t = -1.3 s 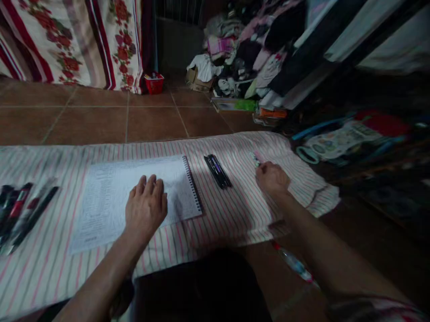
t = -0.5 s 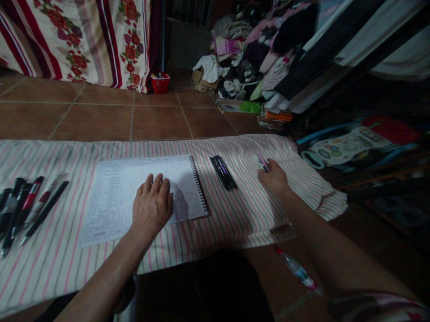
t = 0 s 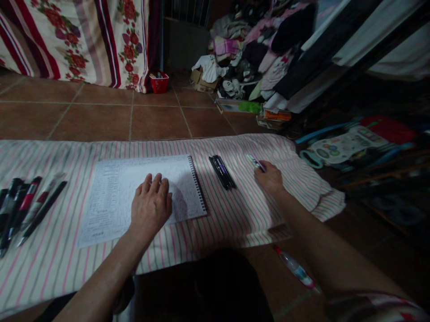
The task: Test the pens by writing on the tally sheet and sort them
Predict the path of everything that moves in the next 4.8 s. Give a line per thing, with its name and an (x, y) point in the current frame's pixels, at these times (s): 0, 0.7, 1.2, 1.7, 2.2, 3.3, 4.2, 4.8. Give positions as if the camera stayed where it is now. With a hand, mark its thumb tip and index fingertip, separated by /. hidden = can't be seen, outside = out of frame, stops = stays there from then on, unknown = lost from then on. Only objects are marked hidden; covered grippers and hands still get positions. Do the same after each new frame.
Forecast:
right hand: (258, 170)/(260, 162) (257, 170)/(258, 163) (218, 154)/(216, 147) (148, 178)/(144, 173) (144, 189)/(139, 183) stops

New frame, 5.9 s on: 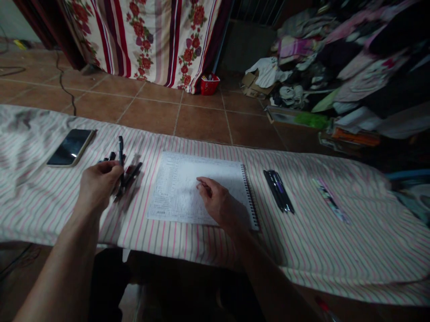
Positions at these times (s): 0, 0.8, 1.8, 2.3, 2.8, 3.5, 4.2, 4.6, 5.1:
black pen: (122, 161) (185, 174) (210, 176) (207, 177) (205, 178) stops
left hand: (123, 166)/(122, 165) (195, 176)/(187, 173) (212, 178)/(208, 176) (219, 178)/(215, 175) (215, 177)/(215, 179) (213, 174)/(211, 175) (214, 175)/(212, 175) (215, 176)/(212, 177) (217, 177)/(213, 176)
right hand: (201, 186)/(195, 180) (214, 181)/(209, 176) (229, 179)/(226, 180) (231, 177)/(227, 180) (228, 179)/(226, 180) (232, 174)/(223, 182) (231, 174)/(224, 181) (226, 178)/(223, 182) (228, 176)/(223, 184)

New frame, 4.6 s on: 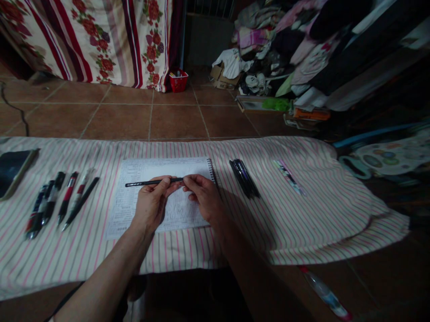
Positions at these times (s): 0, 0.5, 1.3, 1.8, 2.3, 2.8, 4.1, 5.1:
small pen tip cone: hidden hidden hidden hidden (187, 177) (189, 176) (201, 177) hidden
right hand: (184, 178)/(184, 181) (186, 174)/(185, 183) (186, 175)/(185, 180) (188, 173)/(187, 179) (190, 172)/(188, 177) (192, 172)/(189, 175) (204, 180)/(200, 177) (188, 182)/(185, 175)

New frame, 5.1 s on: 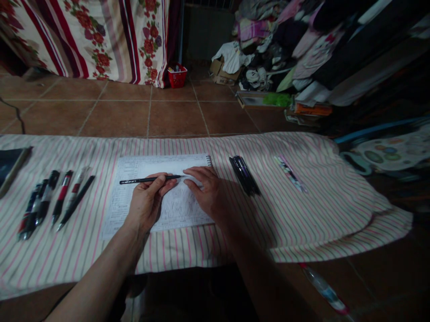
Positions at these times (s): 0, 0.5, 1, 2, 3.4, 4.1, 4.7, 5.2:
black pen: (150, 179) (150, 180) (147, 180) (118, 184) (138, 188) (149, 191) (153, 192) (162, 185)
thin ink refill: (183, 176) (183, 177) (182, 177) (181, 176) (177, 185) hidden hidden (181, 199)
left hand: (166, 176)/(166, 175) (166, 177)/(167, 176) (164, 177)/(164, 176) (134, 181)/(135, 178) (150, 186)/(152, 184) (164, 190)/(164, 185) (170, 192)/(170, 189) (164, 190)/(164, 192)
right hand: (186, 180)/(183, 172) (185, 177)/(182, 176) (189, 175)/(183, 175) (197, 176)/(193, 175) (184, 185)/(182, 175) (172, 195)/(174, 181) (169, 195)/(168, 188) (179, 186)/(176, 184)

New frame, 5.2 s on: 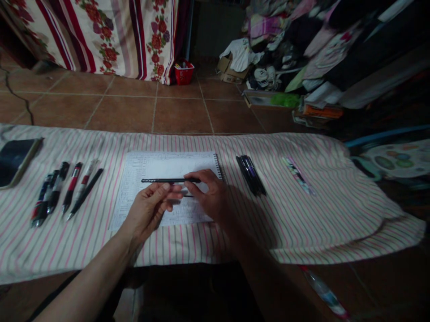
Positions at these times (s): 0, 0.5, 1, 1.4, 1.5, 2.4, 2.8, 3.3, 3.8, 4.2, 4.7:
black pen: (171, 181) (184, 180) (182, 185) (185, 184) (185, 184) (184, 185) (184, 185) (184, 186) (183, 186) (180, 188) (170, 182)
left hand: (172, 185)/(173, 188) (166, 183)/(166, 177) (180, 198)/(177, 190) (181, 195)/(182, 191) (181, 196)/(182, 191) (178, 196)/(181, 200) (179, 195)/(181, 203) (180, 197)/(182, 202) (179, 198)/(182, 198) (180, 199)/(181, 193) (169, 191)/(172, 186)
right hand: (187, 182)/(185, 180) (193, 179)/(193, 176) (192, 175)/(192, 174) (193, 175)/(192, 174) (192, 175)/(191, 174) (197, 170)/(192, 169) (197, 170)/(191, 170) (197, 171)/(192, 168) (196, 170)/(192, 170) (192, 172)/(191, 174) (188, 177)/(186, 176)

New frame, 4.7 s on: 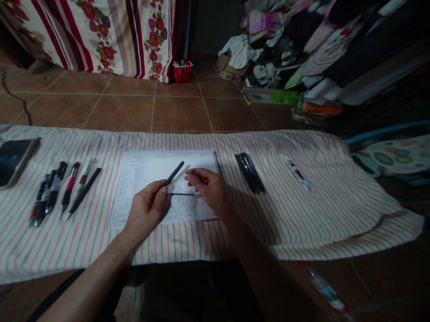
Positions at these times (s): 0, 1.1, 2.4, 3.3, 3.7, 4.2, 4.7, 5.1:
black pen: (168, 181) (154, 173) (145, 168) (168, 179) (173, 179) stops
thin ink refill: (181, 194) (178, 192) (179, 191) (219, 158) (222, 160) (223, 160) (221, 161) (209, 164)
left hand: (168, 189)/(171, 185) (156, 179)/(158, 176) (147, 175)/(150, 169) (166, 185)/(171, 179) (168, 184)/(174, 179) (170, 184)/(175, 180) stops
right hand: (186, 175)/(184, 174) (178, 193)/(179, 194) (182, 189)/(173, 193) (230, 152)/(223, 154) (232, 154)/(221, 156) (232, 154)/(221, 157) (228, 155)/(218, 158) (215, 160)/(206, 159)

